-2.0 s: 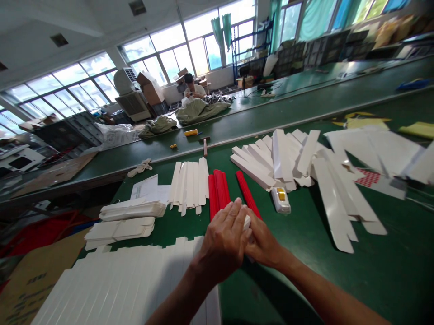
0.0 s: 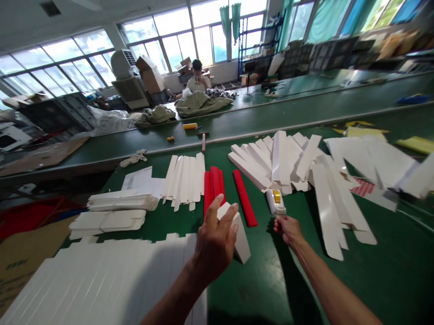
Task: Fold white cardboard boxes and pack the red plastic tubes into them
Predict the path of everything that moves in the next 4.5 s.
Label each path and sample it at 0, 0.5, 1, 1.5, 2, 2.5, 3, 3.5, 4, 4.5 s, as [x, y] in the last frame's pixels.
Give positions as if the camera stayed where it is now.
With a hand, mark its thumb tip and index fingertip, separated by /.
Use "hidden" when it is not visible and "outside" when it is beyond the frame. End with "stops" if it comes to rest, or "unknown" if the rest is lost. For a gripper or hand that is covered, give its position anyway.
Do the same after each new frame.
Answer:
white cardboard box: [237, 235] [244, 233] [244, 233] [240, 219] [227, 297] [212, 270] stops
white cardboard box: hidden hidden hidden hidden [181, 183] [172, 187] [157, 190] outside [249, 241] [238, 209]
left hand: [231, 224]/[236, 206] [243, 224]/[238, 197] [245, 231]/[244, 205] [243, 225]/[228, 200] [224, 261]/[215, 239] [180, 217]/[174, 210] [154, 188]/[159, 189] [266, 239]/[253, 220] [245, 215]/[222, 200] [250, 211]/[228, 195]
right hand: [271, 206]/[275, 214] [251, 217]/[253, 227] [242, 219]/[254, 221] [237, 245]/[236, 237] [219, 278]/[225, 293] [239, 258]/[241, 256] unknown

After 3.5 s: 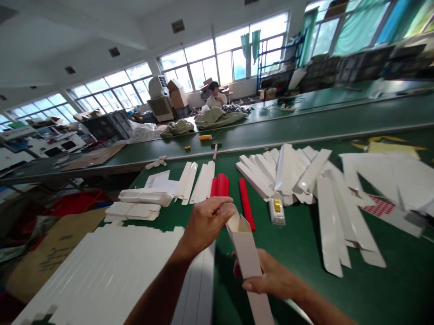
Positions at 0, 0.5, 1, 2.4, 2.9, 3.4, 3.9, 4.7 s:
white cardboard box: [250, 264] [231, 224] [225, 199] [247, 211] [256, 216] [255, 214] [255, 213] [256, 216]
red plastic tube bundle: [246, 204] [246, 204] [247, 202] [251, 204] [257, 209] hidden hidden hidden
left hand: [234, 214]/[230, 204] [234, 208]/[220, 198] [237, 205]/[221, 191] [262, 211]/[243, 194] [248, 207]/[256, 196] [249, 204]/[254, 195] [252, 205]/[255, 191] [253, 209]/[261, 197]
right hand: [245, 287]/[235, 262] [237, 247]/[233, 238] [240, 196]/[244, 199] [257, 208]/[256, 185] [260, 202]/[252, 196] [260, 201]/[256, 199] [247, 214]/[253, 193] [245, 213]/[249, 190]

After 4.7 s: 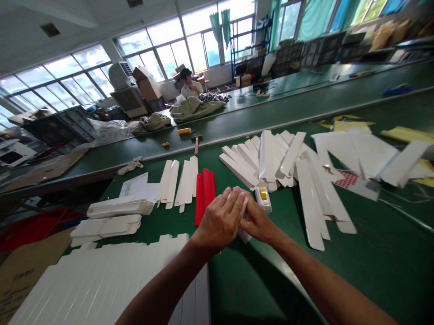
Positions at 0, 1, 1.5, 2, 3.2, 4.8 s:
white cardboard box: [244, 221] [246, 219] [244, 219] [242, 214] [241, 209] [224, 239]
white cardboard box: hidden [171, 183] [171, 183] [171, 183] [171, 183] [154, 185]
left hand: [240, 212]/[247, 197] [239, 212]/[245, 199] [239, 212]/[245, 196] [238, 209]/[242, 196] [235, 225]/[238, 199] [144, 183]/[142, 177]
right hand: [232, 217]/[233, 190] [265, 196]/[264, 199] [266, 205]/[264, 208] unknown

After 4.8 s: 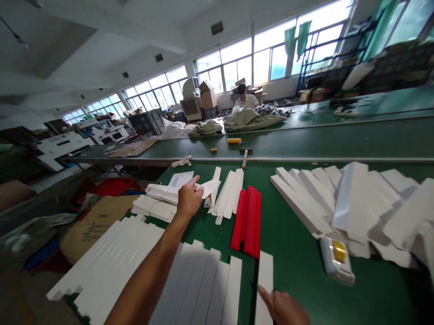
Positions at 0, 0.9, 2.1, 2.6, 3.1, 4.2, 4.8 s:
white cardboard box: [264, 284] hidden outside stops
white cardboard box: [207, 190] [339, 322] [292, 317] [293, 292] [344, 303] [344, 292] [334, 273]
red plastic tube bundle: [253, 221] [253, 221] [253, 221] [279, 206] hidden [355, 286] [351, 282]
left hand: [202, 186]/[200, 179] outside/[345, 281] outside/[298, 297] [329, 311]/[270, 251] outside/[314, 254] outside/[332, 265] [374, 297]/[356, 278]
right hand: [265, 299]/[264, 296] outside/[332, 318] [276, 218]/[281, 227] [277, 195]/[282, 200] unknown

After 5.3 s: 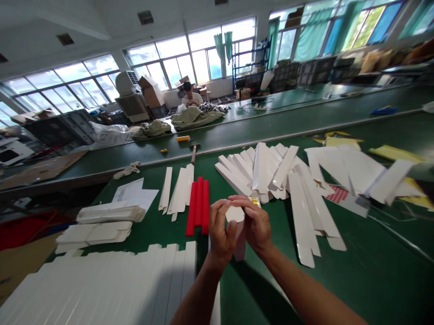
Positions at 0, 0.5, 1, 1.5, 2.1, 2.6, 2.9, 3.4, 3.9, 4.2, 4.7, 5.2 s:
white cardboard box: [237, 230] [236, 228] [238, 231] [241, 236] [238, 233] [237, 233] [234, 228] [232, 231] [231, 232] [229, 234] [238, 219] [225, 241]
left hand: [232, 221]/[231, 205] [233, 216]/[235, 201] [237, 223]/[241, 208] [234, 223]/[239, 210] [232, 220]/[236, 208] [233, 224]/[236, 210] [232, 223]/[236, 208] [229, 218]/[231, 203] [228, 221]/[217, 199] [227, 225]/[229, 207] [241, 228]/[229, 200] [166, 208]/[161, 206]
right hand: [243, 210]/[233, 206] [228, 228]/[231, 200] [228, 232]/[225, 203] [256, 204]/[253, 202] [256, 208]/[255, 210] [256, 216]/[254, 219] [255, 217]/[254, 220] [246, 214]/[246, 216] [227, 215]/[235, 211] [226, 214]/[237, 216] [234, 236]/[238, 233] [220, 241]/[228, 252]

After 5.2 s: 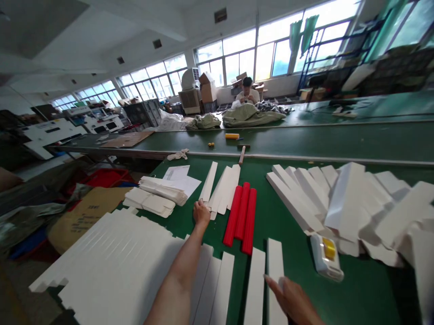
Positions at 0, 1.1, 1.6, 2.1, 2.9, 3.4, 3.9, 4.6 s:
white cardboard box: [276, 278] outside stops
white cardboard box: [208, 183] outside [264, 301] [311, 295] outside [352, 315] outside [348, 320]
red plastic tube bundle: [250, 220] [250, 220] [250, 221] [327, 191] hidden [361, 309] [374, 317] hidden
left hand: [211, 205]/[206, 201] outside/[358, 299] [291, 293]/[276, 269] outside/[308, 276] outside outside/[338, 278] outside/[391, 319] outside/[408, 314]
right hand: [269, 275]/[280, 297] outside [258, 207]/[259, 212] [324, 186]/[330, 187] unknown

